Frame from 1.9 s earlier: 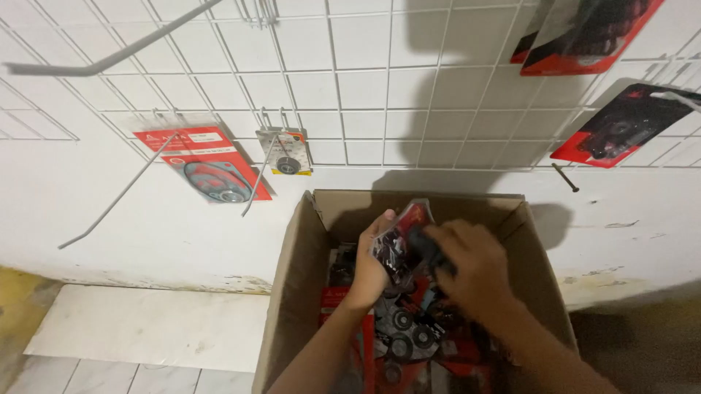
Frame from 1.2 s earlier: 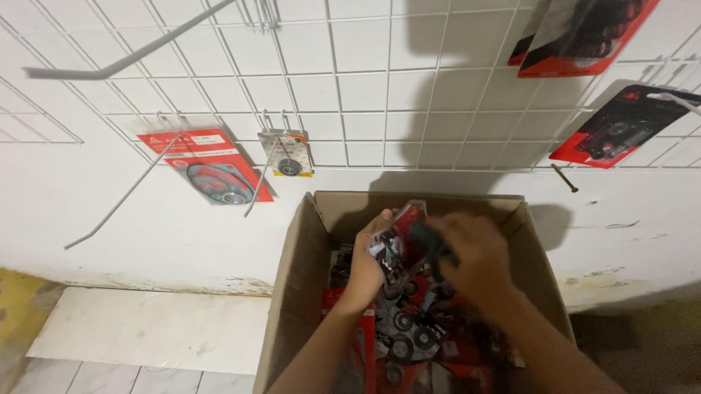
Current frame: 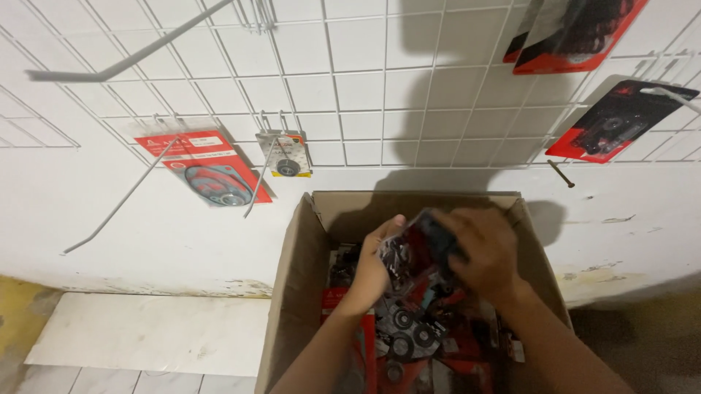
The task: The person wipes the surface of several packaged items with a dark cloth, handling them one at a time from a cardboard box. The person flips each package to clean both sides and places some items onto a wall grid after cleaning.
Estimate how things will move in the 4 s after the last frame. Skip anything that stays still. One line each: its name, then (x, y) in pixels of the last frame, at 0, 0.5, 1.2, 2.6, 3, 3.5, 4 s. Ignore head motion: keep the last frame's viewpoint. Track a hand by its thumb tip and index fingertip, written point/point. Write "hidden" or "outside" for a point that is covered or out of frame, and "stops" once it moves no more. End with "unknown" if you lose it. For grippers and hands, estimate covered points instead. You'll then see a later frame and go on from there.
red and clear blister pack of small parts: (407, 256) (407, 255) (406, 255) (395, 238) (397, 240) (402, 241) (408, 242)
dark cloth: (441, 245) (440, 246) (434, 246) (411, 232) (417, 233) (427, 220) (441, 210)
left hand: (399, 222)/(414, 236) (399, 220)/(413, 236) (409, 229)/(420, 228) (370, 200)/(409, 192) (380, 195)/(422, 203) (382, 200)/(422, 209) (382, 196)/(419, 194)
right hand: (448, 237)/(436, 210) (446, 244)/(440, 211) (438, 247)/(433, 218) (414, 254)/(393, 245) (405, 260)/(388, 258) (426, 250)/(405, 239) (440, 220)/(426, 211)

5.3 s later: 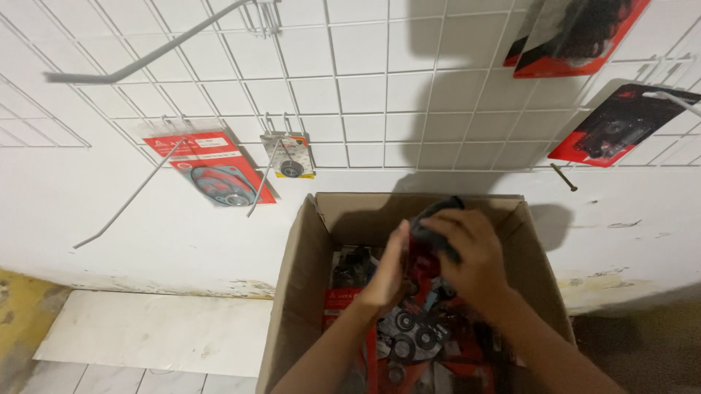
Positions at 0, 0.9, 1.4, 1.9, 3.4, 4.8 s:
red and clear blister pack of small parts: (421, 257) (415, 261) (407, 249) (410, 248) (411, 247) (403, 238)
dark cloth: (436, 227) (431, 229) (433, 219) (439, 216) (438, 219) (421, 236)
left hand: (401, 213)/(424, 219) (400, 214)/(417, 217) (390, 215)/(412, 217) (387, 210)/(413, 214) (388, 220)/(415, 223) (394, 216)/(417, 224)
right hand: (442, 238)/(424, 219) (439, 243)/(416, 225) (432, 240)/(418, 236) (443, 232)/(423, 226) (450, 238)/(422, 225) (428, 256)/(393, 253)

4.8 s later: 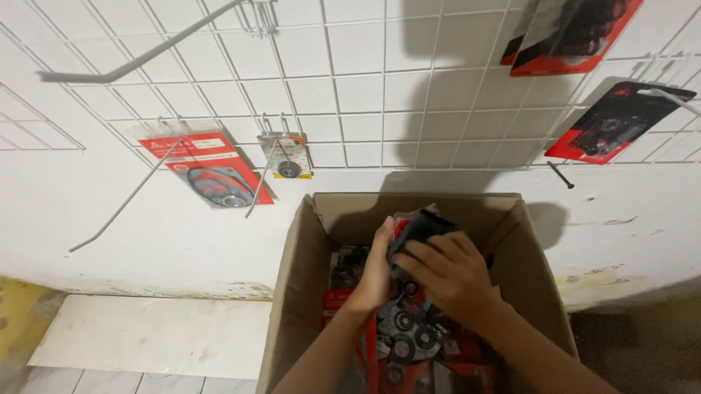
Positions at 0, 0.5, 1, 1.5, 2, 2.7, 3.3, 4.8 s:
red and clear blister pack of small parts: (402, 236) (400, 236) (410, 245) (411, 246) (418, 258) (414, 259) (392, 230) (411, 239)
dark cloth: (419, 234) (418, 232) (439, 214) (446, 215) (434, 221) (434, 222) (438, 231) (433, 217)
left hand: (392, 214)/(416, 222) (383, 212)/(407, 215) (380, 217)/(421, 217) (387, 207)/(424, 212) (408, 211)/(415, 208) (405, 226)/(441, 231) (352, 194)/(402, 200) (376, 199)/(423, 204)
right hand: (426, 254)/(392, 252) (420, 246)/(395, 247) (444, 246)/(425, 224) (450, 237)/(427, 220) (441, 241)/(417, 223) (437, 259)/(420, 232) (446, 244)/(432, 223) (447, 225)/(422, 213)

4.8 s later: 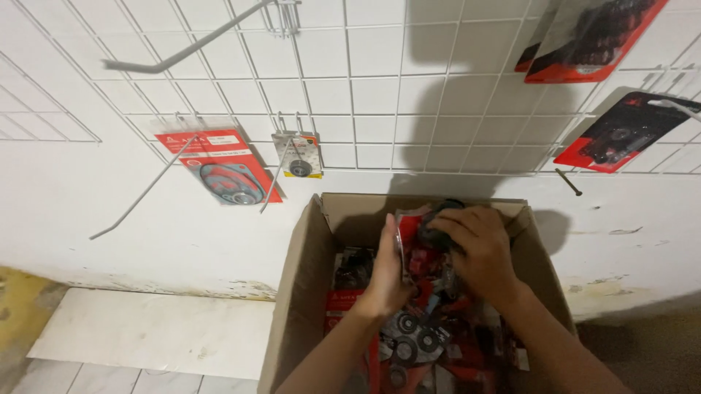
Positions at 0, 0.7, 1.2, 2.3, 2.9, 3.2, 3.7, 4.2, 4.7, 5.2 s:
red and clear blister pack of small parts: (416, 243) (421, 249) (418, 223) (411, 226) (413, 229) (413, 230) (417, 230) (422, 231) (422, 244) (427, 235)
dark cloth: (438, 222) (444, 223) (459, 242) (417, 239) (411, 251) (409, 254) (406, 262) (417, 253) (444, 243) (425, 253)
left hand: (384, 202)/(428, 209) (395, 217)/(427, 218) (404, 218)/(392, 201) (378, 214)/(413, 214) (378, 219)/(411, 220) (378, 217)/(413, 219) (389, 207)/(409, 209) (401, 205)/(416, 206) (409, 209)/(425, 212) (413, 200)/(418, 210)
right hand: (452, 230)/(428, 218) (457, 231)/(435, 217) (436, 235)/(456, 210) (428, 273)/(414, 251) (420, 272)/(394, 262) (421, 279)/(399, 264) (418, 278)/(397, 258) (429, 257)/(416, 234) (445, 231)/(435, 212) (434, 252)/(420, 239)

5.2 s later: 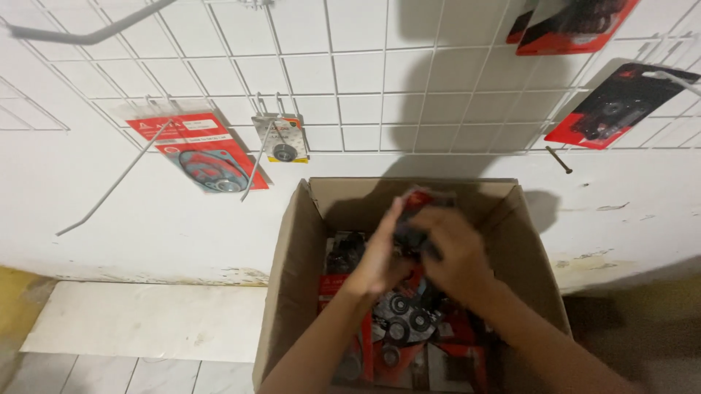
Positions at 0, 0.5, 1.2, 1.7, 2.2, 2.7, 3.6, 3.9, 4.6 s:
red and clear blister pack of small parts: (418, 216) (415, 225) (412, 231) (406, 217) (402, 227) (412, 236) (410, 220) (410, 224) (410, 214)
dark cloth: (417, 234) (427, 214) (423, 221) (406, 235) (429, 227) (439, 222) (432, 234) (437, 218) (403, 233)
left hand: (403, 179)/(410, 189) (398, 188)/(411, 190) (397, 198)/(408, 186) (380, 195)/(397, 184) (388, 194)/(406, 185) (394, 195)/(409, 197) (386, 187)/(406, 184) (389, 191)/(413, 193) (384, 181)/(404, 183)
right hand: (426, 233)/(411, 220) (432, 223)/(418, 204) (429, 223)/(416, 207) (431, 257)/(410, 232) (434, 233)/(425, 209) (442, 226)/(435, 204) (437, 240)/(428, 217) (444, 214)/(435, 195) (418, 236)/(399, 227)

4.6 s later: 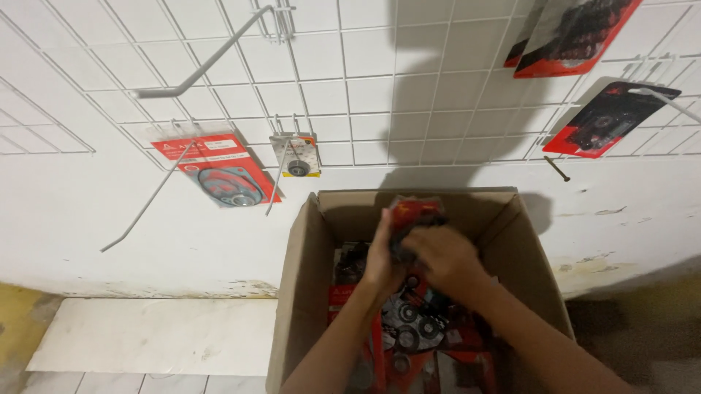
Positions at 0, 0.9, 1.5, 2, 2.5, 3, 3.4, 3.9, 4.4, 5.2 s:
red and clear blister pack of small parts: (414, 223) (415, 247) (417, 253) (418, 242) (407, 233) (406, 227) (393, 223) (397, 224) (421, 230) (417, 255)
dark cloth: (407, 241) (428, 233) (427, 237) (436, 232) (428, 234) (431, 237) (424, 235) (422, 247) (414, 268) (426, 238)
left hand: (390, 193)/(408, 195) (400, 215)/(412, 219) (406, 218)/(423, 219) (401, 209)/(411, 214) (389, 194)/(398, 200) (375, 202)/(409, 196) (358, 197)/(394, 188) (367, 208)/(401, 207) (399, 208)/(419, 216) (407, 233)/(417, 235)
right hand: (422, 243)/(404, 235) (436, 234)/(425, 215) (429, 236)/(418, 222) (439, 228)/(429, 212) (440, 240)/(428, 222) (433, 235)/(424, 217) (429, 249)/(406, 242) (436, 261)/(415, 242) (421, 269)/(403, 248) (427, 237)/(417, 222)

